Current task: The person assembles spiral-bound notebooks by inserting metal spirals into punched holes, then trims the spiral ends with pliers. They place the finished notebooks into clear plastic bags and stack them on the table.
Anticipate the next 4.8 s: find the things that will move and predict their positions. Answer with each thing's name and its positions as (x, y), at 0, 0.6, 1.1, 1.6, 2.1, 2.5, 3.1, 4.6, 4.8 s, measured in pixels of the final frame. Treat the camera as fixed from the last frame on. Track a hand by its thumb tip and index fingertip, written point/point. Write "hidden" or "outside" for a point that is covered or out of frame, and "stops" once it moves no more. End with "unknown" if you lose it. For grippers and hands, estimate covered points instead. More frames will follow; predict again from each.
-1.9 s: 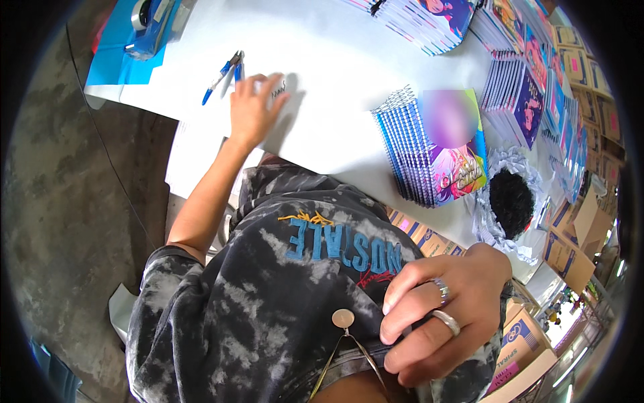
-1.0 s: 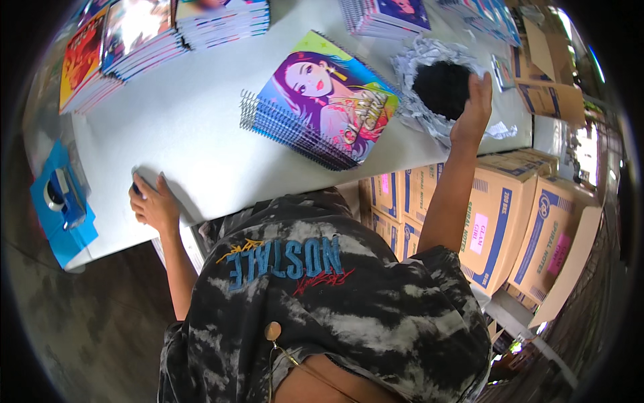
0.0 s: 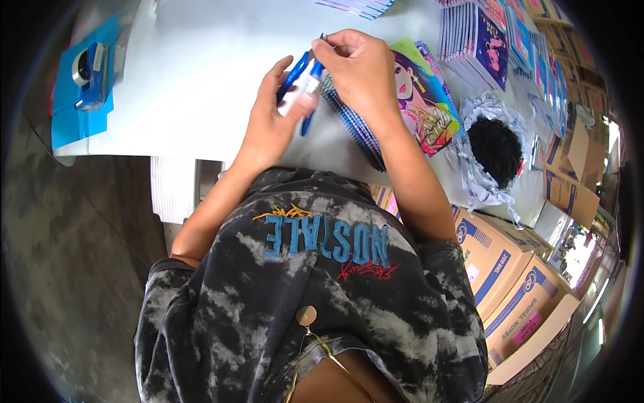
blue-handled cutting pliers: (305, 77) (308, 118) (318, 125) (320, 122) (323, 118) (323, 119) (327, 122) (339, 106) (340, 111)
left hand: (309, 92)/(295, 66) (308, 109)/(329, 120) (322, 114)/(340, 129) (322, 103)/(337, 126) (324, 99)/(338, 124) (324, 99)/(339, 126) (327, 102)/(340, 128) (335, 85)/(348, 115) (339, 89)/(352, 119)
right hand: (309, 48)/(315, 51) (327, 90)/(330, 75) (327, 87)/(324, 78) (319, 86)/(317, 79) (328, 81)/(323, 73) (327, 82)/(320, 73) (328, 77)/(326, 72) unknown

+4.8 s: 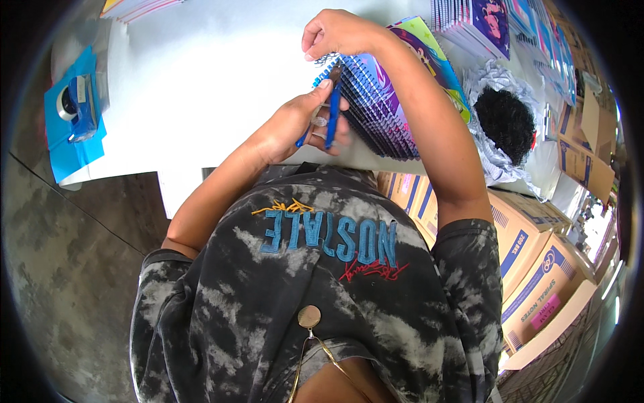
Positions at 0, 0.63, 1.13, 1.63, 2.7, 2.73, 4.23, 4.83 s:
blue-handled cutting pliers: (327, 103) (332, 96) (333, 96) (296, 105) (319, 87) (318, 88) (309, 105) (304, 98)
left hand: (324, 78)/(344, 107) (328, 74)/(346, 106) (330, 76)/(349, 104) (291, 88)/(313, 105) (316, 68)/(339, 102) (319, 69)/(336, 103) (310, 87)/(322, 110) (314, 97)/(297, 100)
right hand: (310, 59)/(310, 50) (309, 55)/(309, 48) (308, 38)/(306, 32) (545, 140)/(535, 125) (356, 76)/(360, 53) (356, 76)/(360, 53) (352, 91)/(361, 40) (347, 94)/(362, 39)

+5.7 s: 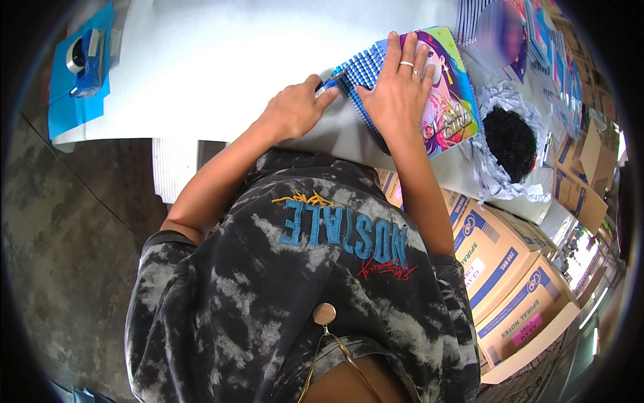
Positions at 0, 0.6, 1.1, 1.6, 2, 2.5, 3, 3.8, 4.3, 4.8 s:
blue-handled cutting pliers: (324, 88) (326, 85) (322, 86) (323, 90) (322, 74) (389, 11) (307, 84) (293, 75) (335, 111) (333, 117)
stack of green and blue Glam Girl spiral notebooks: (418, 93) (418, 93) (418, 93) (418, 93) (417, 91) (388, 78) (380, 74) (413, 87) (409, 91) (409, 91)
left hand: (336, 88)/(321, 96) (334, 88)/(319, 97) (327, 91)/(314, 102) (332, 90)/(320, 110) (336, 80)/(324, 86) (406, 20)/(384, 32) (314, 73)/(321, 79) (288, 60)/(311, 67) (325, 96)/(351, 108) (327, 98)/(345, 117)
right hand: (363, 82)/(397, 34) (351, 85)/(379, 29) (350, 84)/(364, 28) (354, 88)/(356, 32) (460, 76)/(452, 64) (419, 107)/(400, 99) (457, 62)/(421, 57) (371, 45)/(378, 18) (327, 73)/(325, 59) (329, 73)/(333, 59)

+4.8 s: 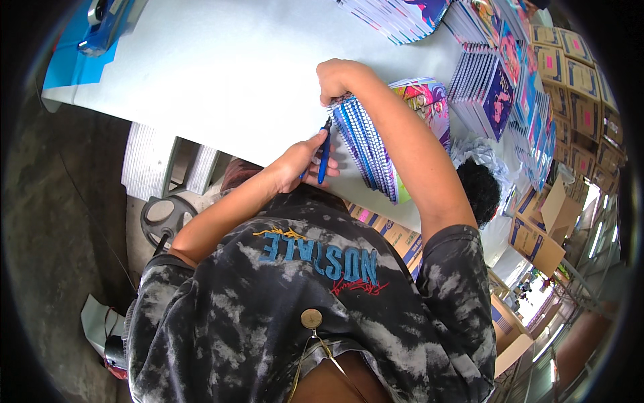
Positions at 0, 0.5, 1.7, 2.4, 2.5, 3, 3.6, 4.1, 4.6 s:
blue-handled cutting pliers: (322, 148) (328, 146) (331, 140) (331, 147) (331, 144) (336, 140) (337, 143) (341, 144) (345, 138)
left hand: (322, 129)/(333, 150) (330, 124)/(339, 148) (335, 119)/(343, 143) (335, 124)/(342, 149) (336, 121)/(343, 147) (338, 118)/(346, 142) (340, 123)/(348, 147) (345, 123)/(353, 150) (347, 115)/(354, 142)
right hand: (327, 105)/(334, 93) (333, 101)/(336, 93) (334, 99)/(333, 91) (337, 99)/(335, 96) (336, 102)/(335, 101) (345, 100)/(343, 95) (347, 103)/(343, 95) (344, 93)/(342, 89) (338, 95)/(343, 87)

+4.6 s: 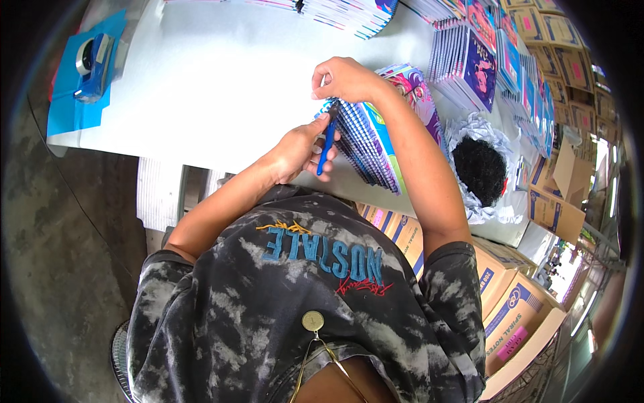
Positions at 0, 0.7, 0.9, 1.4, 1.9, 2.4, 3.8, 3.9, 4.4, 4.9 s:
blue-handled cutting pliers: (328, 137) (332, 138) (330, 140) (328, 134) (317, 135) (311, 137) (310, 121) (311, 120) (304, 142) (304, 144)
left hand: (324, 115)/(339, 139) (328, 114)/(345, 140) (326, 114)/(345, 139) (323, 109)/(342, 135) (313, 113)/(332, 140) (310, 117)/(325, 140) (316, 119)/(304, 125) (317, 125)/(302, 124) (309, 125)/(309, 139) (306, 123)/(318, 144)

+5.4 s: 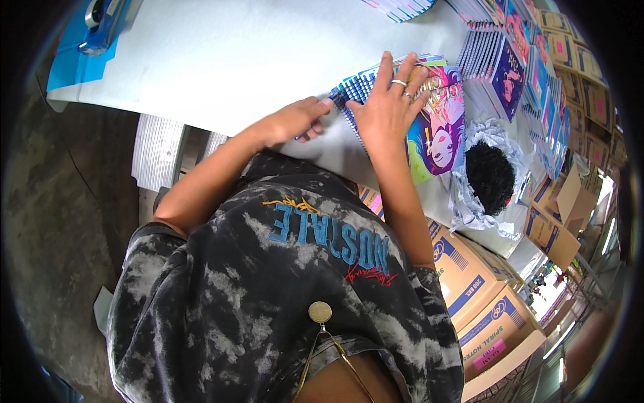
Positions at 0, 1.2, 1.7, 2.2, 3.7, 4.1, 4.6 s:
blue-handled cutting pliers: (324, 107) (318, 114) (319, 119) (280, 64) (339, 48) stops
stack of green and blue Glam Girl spiral notebooks: (409, 116) (409, 116) (409, 116) (404, 106) (388, 59) (396, 49) (403, 43)
left hand: (327, 103)/(321, 114) (323, 95)/(316, 114) (312, 94)/(320, 122) (276, 83)/(258, 58) (353, 40)/(363, 43) (365, 29)/(378, 35) (361, 73)/(359, 40)
right hand: (354, 99)/(387, 53) (352, 95)/(362, 46) (357, 89)/(355, 47) (411, 82)/(461, 60) (429, 89)/(441, 75) (432, 74)/(452, 64) (417, 111)/(450, 105)

